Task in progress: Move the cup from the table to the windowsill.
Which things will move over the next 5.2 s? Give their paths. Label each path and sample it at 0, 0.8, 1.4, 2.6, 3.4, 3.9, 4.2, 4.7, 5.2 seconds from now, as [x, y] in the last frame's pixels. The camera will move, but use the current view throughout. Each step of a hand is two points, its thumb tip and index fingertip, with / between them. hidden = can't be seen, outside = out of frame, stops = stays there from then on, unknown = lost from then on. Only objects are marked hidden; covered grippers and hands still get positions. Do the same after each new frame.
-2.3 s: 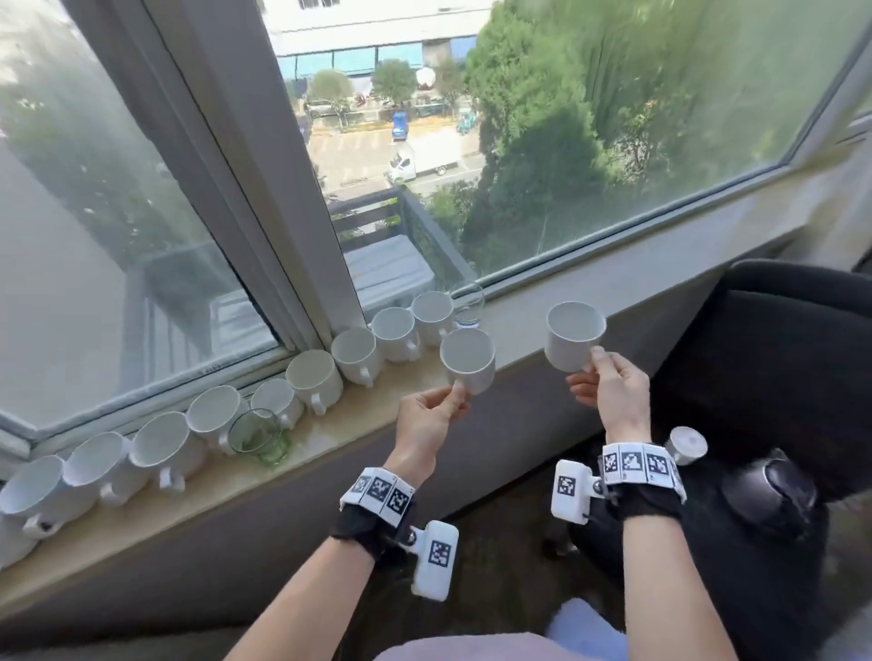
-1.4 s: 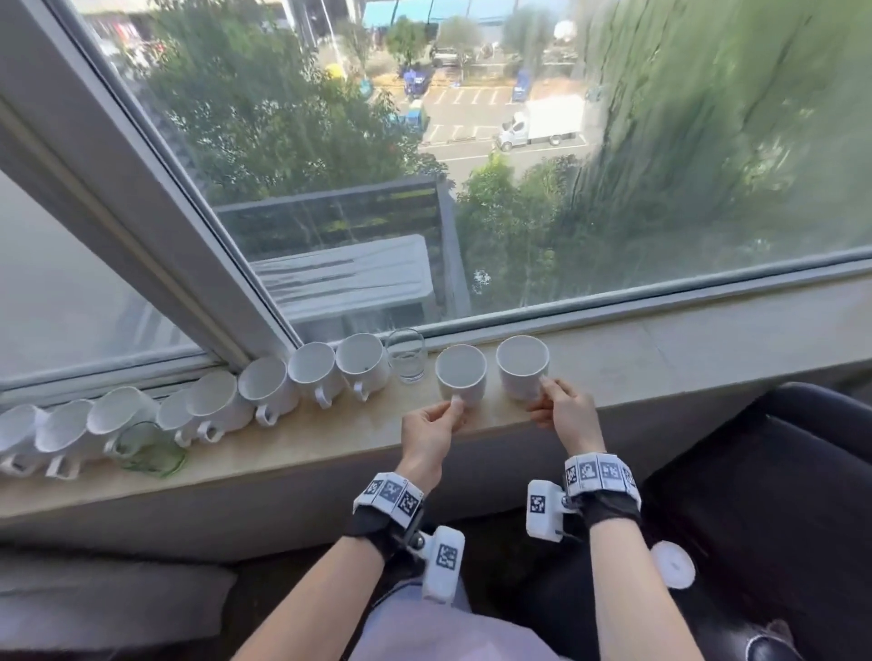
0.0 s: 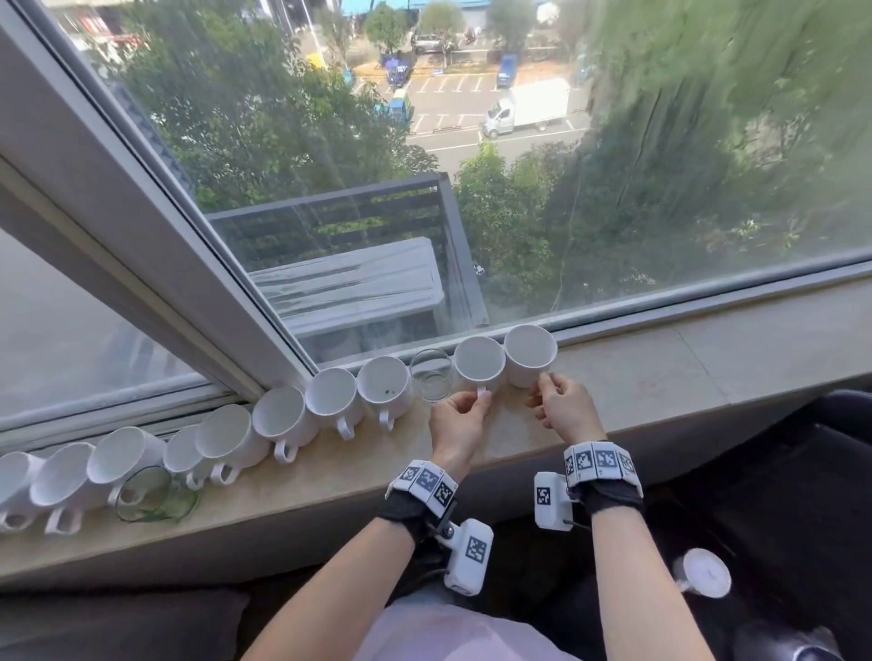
left hand: [488, 392]/[491, 402] [441, 464]/[405, 420] outside unknown
right hand: [542, 376]/[532, 395] [499, 392]/[507, 366] outside unknown

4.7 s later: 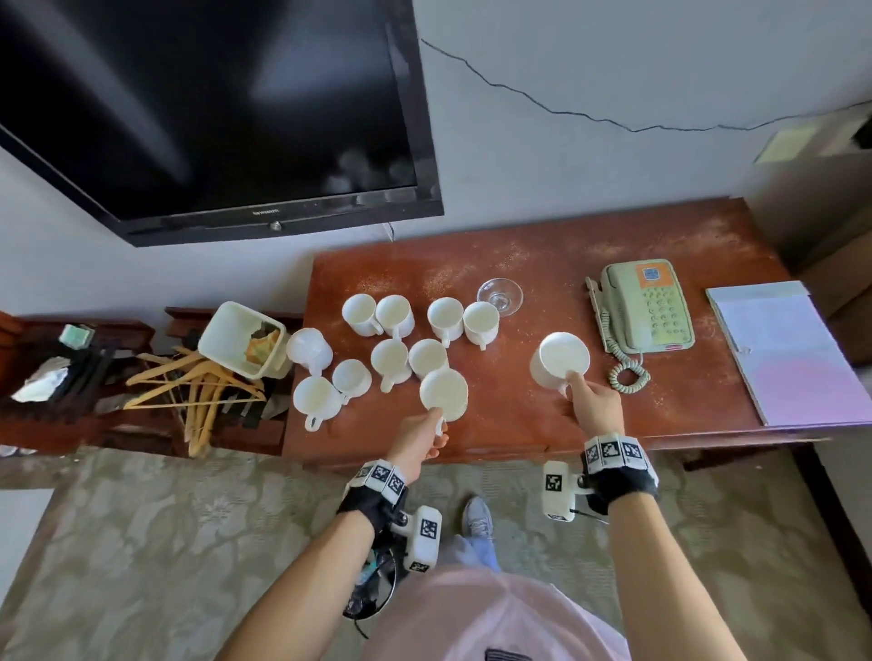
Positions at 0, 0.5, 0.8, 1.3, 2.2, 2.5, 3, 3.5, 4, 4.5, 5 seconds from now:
white mug: [444, 394] [735, 434] outside outside hidden hidden hidden hidden hidden hidden hidden
white mug: [560, 360] outside outside hidden hidden hidden hidden hidden hidden hidden hidden
left hand: [439, 413]/[448, 427] [726, 459]/[715, 476] outside outside unknown
right hand: [571, 376]/[559, 398] outside outside unknown

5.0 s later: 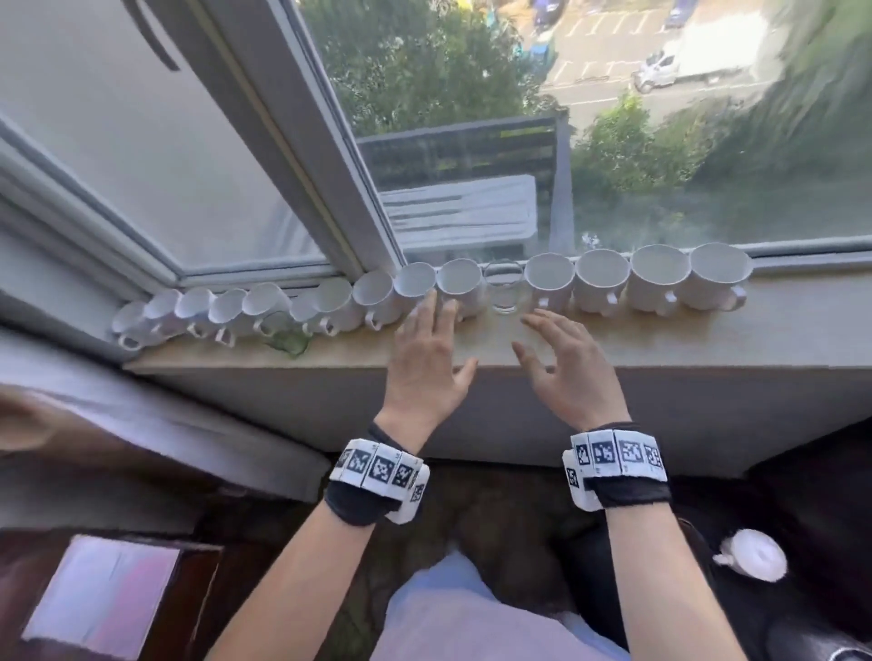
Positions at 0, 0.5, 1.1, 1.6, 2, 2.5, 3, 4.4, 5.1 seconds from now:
white mug: hidden outside outside outside outside outside outside outside [242, 458]
white mug: hidden outside outside outside outside outside outside outside [324, 475]
left hand: [473, 362]/[447, 304] [107, 604]/[32, 580] outside outside outside outside outside outside [229, 500]/[245, 513]
right hand: [515, 347]/[521, 320] [175, 518]/[179, 466] outside outside outside outside outside outside [341, 506]/[337, 539]

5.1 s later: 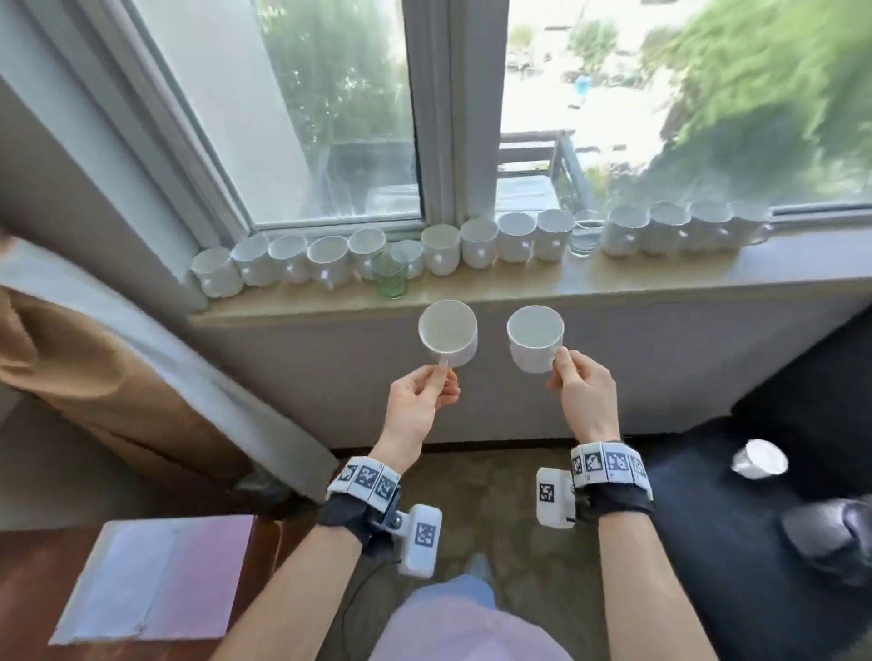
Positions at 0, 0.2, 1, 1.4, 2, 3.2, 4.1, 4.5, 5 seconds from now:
white mug: [448, 333] [534, 287] [730, 251] [821, 235] [827, 217] [796, 211] [799, 207] stops
white mug: [534, 338] [627, 312] [841, 252] outside outside [839, 203] [836, 205] [846, 203] [846, 203]
left hand: [445, 366]/[457, 380] [526, 318]/[533, 335] [713, 279]/[718, 290] [808, 261]/[809, 274] [829, 243]/[834, 252] [804, 233]/[813, 240] [810, 225]/[818, 236] [831, 228]/[806, 231] [825, 188]/[810, 150]
right hand: [567, 351]/[559, 384] [657, 330]/[637, 362] [861, 272]/[833, 293] outside outside [852, 220]/[839, 241] [847, 223]/[835, 231] [868, 217]/[862, 229] [839, 215]/[843, 204]

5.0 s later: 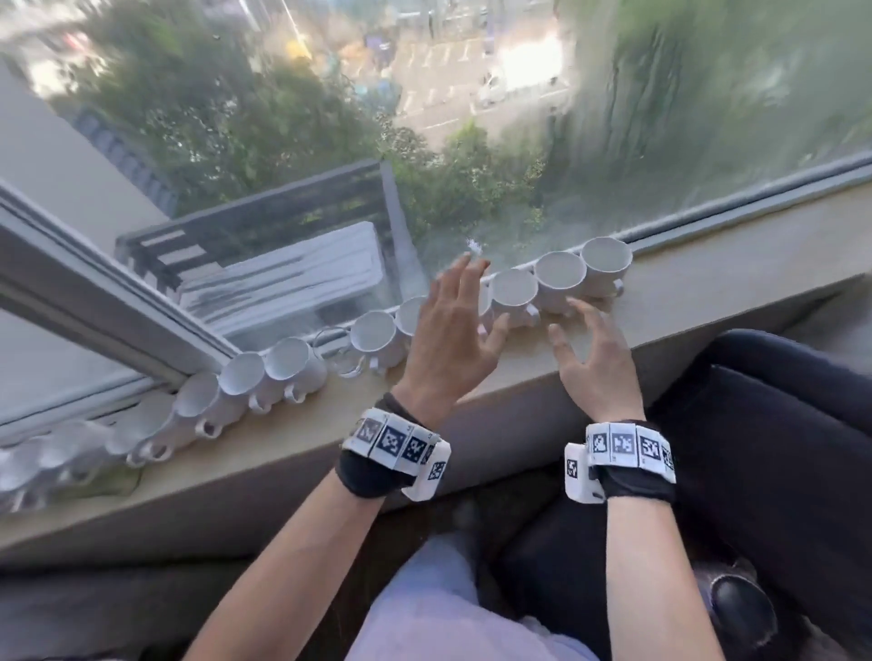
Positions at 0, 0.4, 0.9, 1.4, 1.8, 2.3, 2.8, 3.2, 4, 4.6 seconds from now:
left hand: [506, 320]/[480, 267] [198, 509]/[136, 474] outside outside unknown
right hand: [551, 329]/[565, 302] [269, 448]/[270, 397] outside outside outside outside outside outside outside outside

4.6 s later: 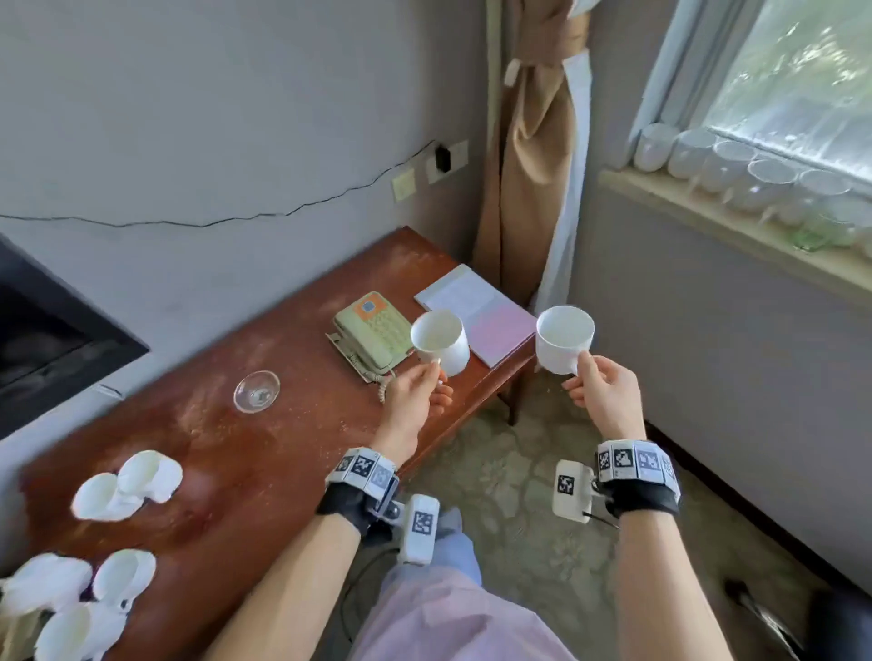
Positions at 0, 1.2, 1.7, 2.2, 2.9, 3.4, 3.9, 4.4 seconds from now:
white mug: [440, 342] outside outside outside outside outside outside outside
white mug: [564, 338] outside outside outside outside outside outside outside
left hand: [438, 365]/[447, 381] outside outside outside outside outside outside outside
right hand: [586, 352]/[570, 374] outside outside outside outside outside outside outside

